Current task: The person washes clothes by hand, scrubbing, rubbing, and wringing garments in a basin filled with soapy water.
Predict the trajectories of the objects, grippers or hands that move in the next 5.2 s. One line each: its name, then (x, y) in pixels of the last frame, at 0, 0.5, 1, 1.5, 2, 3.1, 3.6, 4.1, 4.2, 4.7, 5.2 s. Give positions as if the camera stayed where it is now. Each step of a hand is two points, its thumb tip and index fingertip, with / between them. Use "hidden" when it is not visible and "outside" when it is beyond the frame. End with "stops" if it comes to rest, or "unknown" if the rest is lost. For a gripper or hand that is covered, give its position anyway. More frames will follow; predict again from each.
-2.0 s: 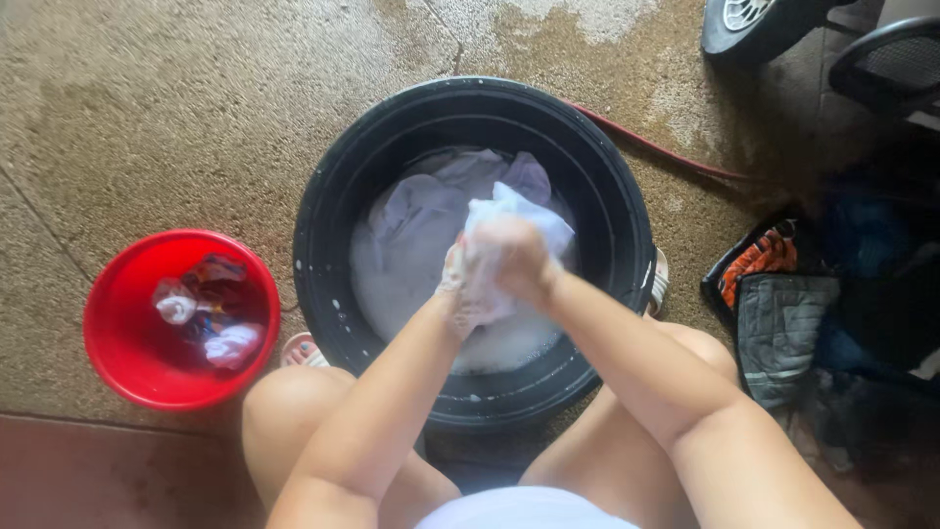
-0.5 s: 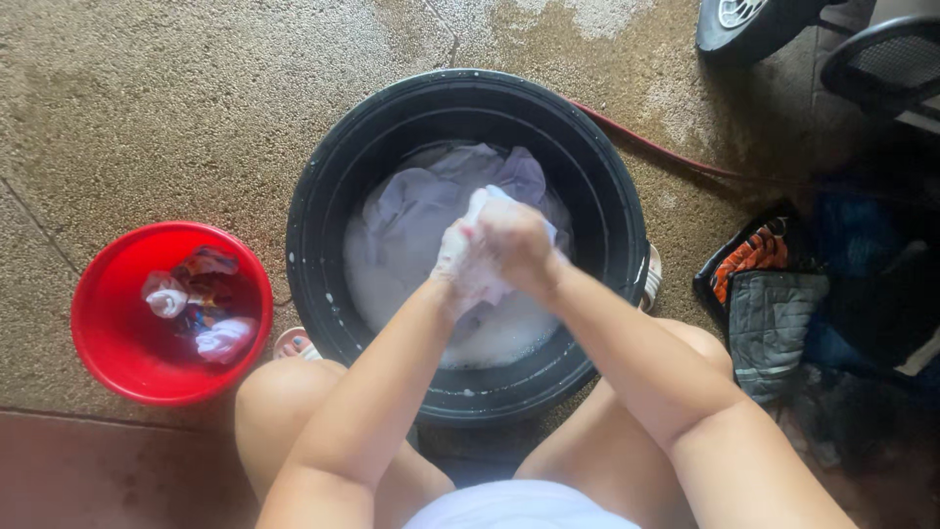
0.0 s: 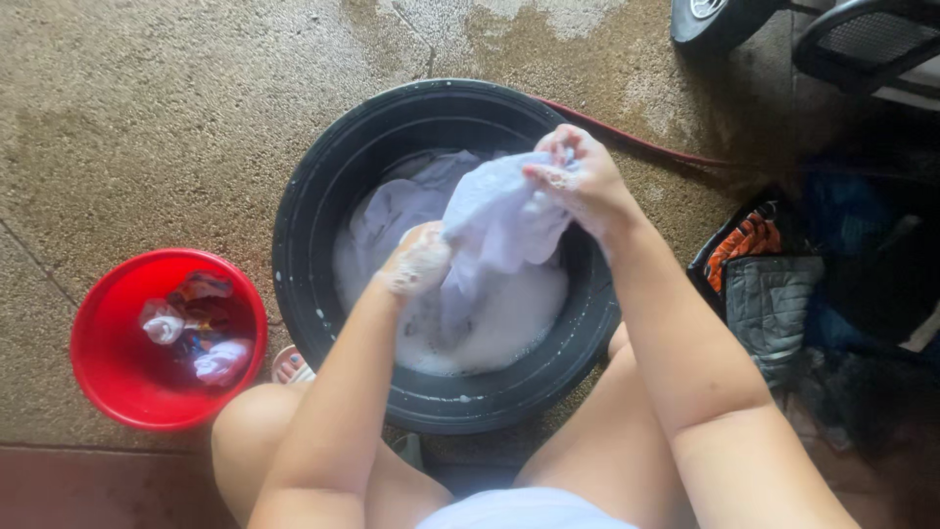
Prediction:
white garment: (496, 228) (503, 228) (464, 204) (484, 237) (469, 221) (481, 221) (480, 224) (463, 196) (459, 202) (494, 276) (482, 262)
left hand: (462, 239)/(476, 234) (510, 262)/(518, 261) (391, 159)/(432, 164) (480, 199)/(500, 208) (465, 188)/(482, 195) (457, 206)/(489, 212) (466, 174)/(483, 205) (459, 105)/(451, 110) (443, 170)/(435, 152) (459, 316)/(441, 321) (481, 296)/(471, 310)
right hand: (529, 170)/(554, 161) (507, 194)/(510, 146) (508, 184)/(500, 156) (459, 226)/(471, 213) (447, 217)/(462, 213) (441, 245)/(447, 237) (439, 248)/(459, 253) (534, 200)/(520, 174) (537, 204)/(528, 194) (503, 336)/(478, 326) (483, 309)/(472, 290)

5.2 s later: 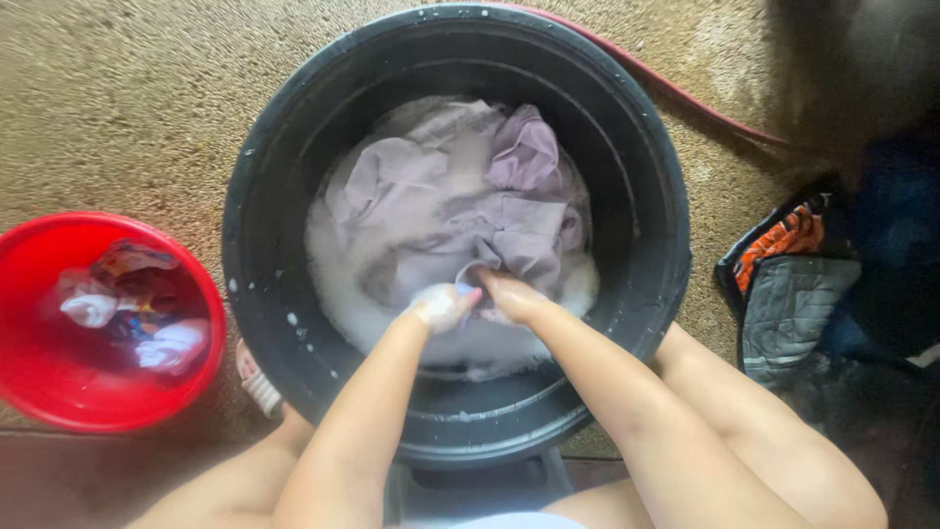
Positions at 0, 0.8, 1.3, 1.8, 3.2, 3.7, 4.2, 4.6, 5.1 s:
white garment: (485, 250) (462, 223) (479, 260) (464, 251) (381, 232) (458, 268) (459, 272) (417, 262) (456, 291)
left hand: (482, 293)/(469, 303) (455, 231)/(491, 217) (463, 224)/(495, 216) (437, 207)/(485, 188) (327, 211)/(396, 167) (422, 236)/(476, 218) (431, 243)/(487, 227) (321, 229)/(399, 183) (428, 244)/(483, 232)
right hand: (482, 302)/(470, 279) (482, 275)/(490, 241) (360, 271)/(360, 266) (534, 277)/(556, 225) (480, 270)/(473, 234) (425, 285)/(435, 267) (444, 251)/(446, 264) (509, 284)/(505, 270) (439, 255)/(458, 259)

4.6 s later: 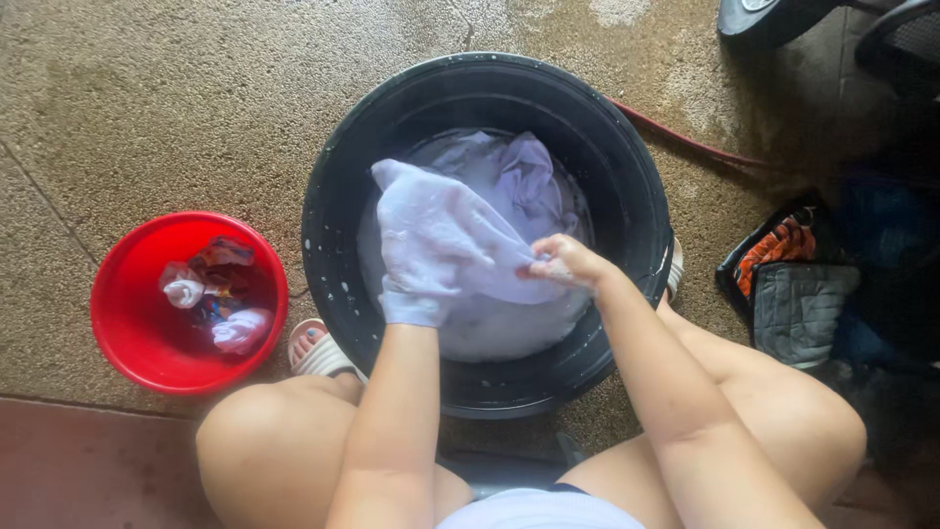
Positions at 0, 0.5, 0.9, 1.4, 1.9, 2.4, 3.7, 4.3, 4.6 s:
white garment: (444, 242) (476, 271) (472, 257) (451, 246) (460, 244) (467, 258) (482, 243) (467, 245) (483, 243)
left hand: (374, 199)/(432, 170) (453, 229)/(498, 223) (448, 218)/(495, 213) (359, 221)/(417, 190) (452, 234)/(482, 234) (451, 215)/(459, 219) (419, 236)/(412, 246) (438, 232)/(460, 242) (469, 230)/(495, 230)
right hand: (521, 270)/(518, 260) (462, 238)/(478, 243) (465, 254)/(472, 263) (528, 234)/(514, 222) (458, 238)/(461, 231) (477, 250)/(484, 232) (530, 222)/(551, 202) (526, 260)/(520, 250) (437, 256)/(449, 236)

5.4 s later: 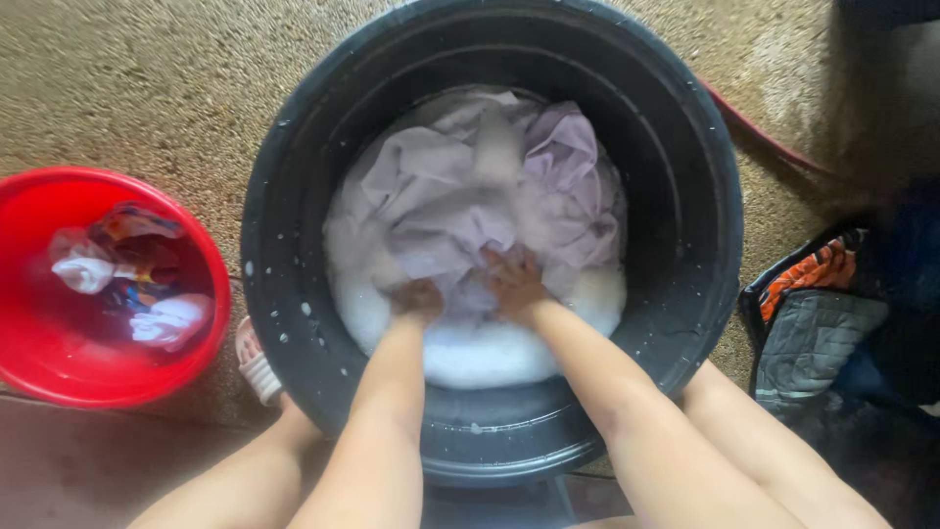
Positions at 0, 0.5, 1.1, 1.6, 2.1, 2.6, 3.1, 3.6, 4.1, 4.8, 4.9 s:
white garment: (463, 257) (464, 281) (488, 268) (511, 327) (451, 272) (489, 322) (490, 300) (497, 283) (475, 257) (510, 290) (509, 293)
right hand: (488, 320)/(481, 273) (486, 274)/(491, 248) (479, 278)/(472, 281) (435, 347)/(409, 337) (534, 298)/(525, 272) (472, 281)/(485, 268) (468, 278)/(480, 273) (464, 274)/(465, 277) (564, 274)/(551, 226) (650, 259)/(631, 232) (609, 262)/(591, 220)

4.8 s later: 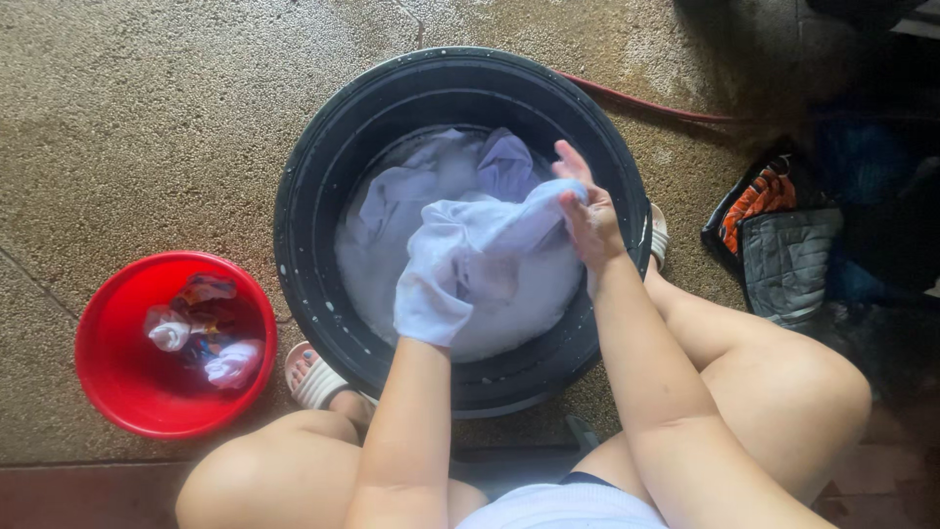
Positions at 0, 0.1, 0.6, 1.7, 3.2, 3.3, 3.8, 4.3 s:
white garment: (467, 253) (464, 252) (445, 273) (438, 256) (457, 243) (459, 246) (442, 237) (460, 235)
right hand: (557, 203)/(546, 190) (524, 209)/(511, 187) (431, 258)/(443, 261) (492, 254)/(490, 223) (453, 183)/(458, 189) (458, 185)/(469, 200) (513, 230)/(507, 194) (455, 264)/(465, 267)

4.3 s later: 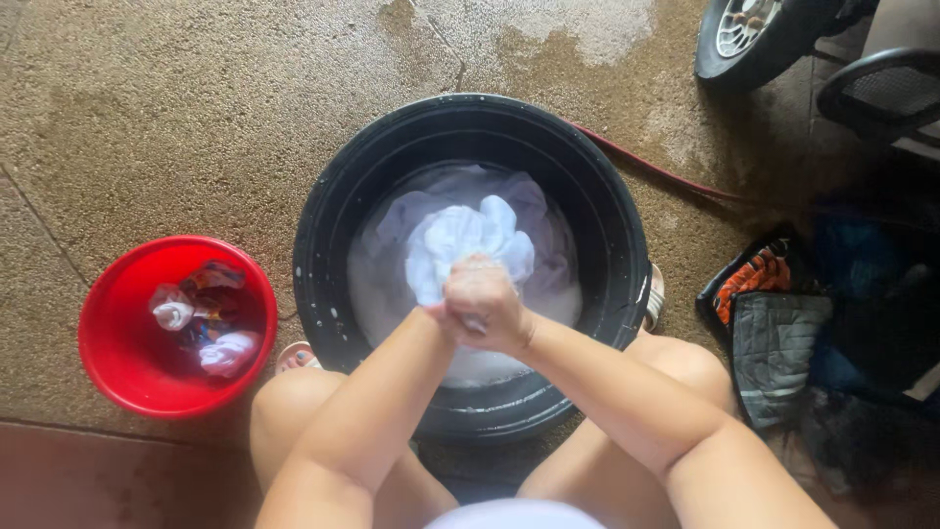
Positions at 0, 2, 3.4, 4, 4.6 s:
white garment: (467, 250) (484, 266) (492, 249) (492, 252) (476, 276)
right hand: (458, 276)/(467, 280) (479, 223)/(467, 224) (462, 238)/(466, 231) (490, 215)/(500, 205) (503, 237)/(472, 217)

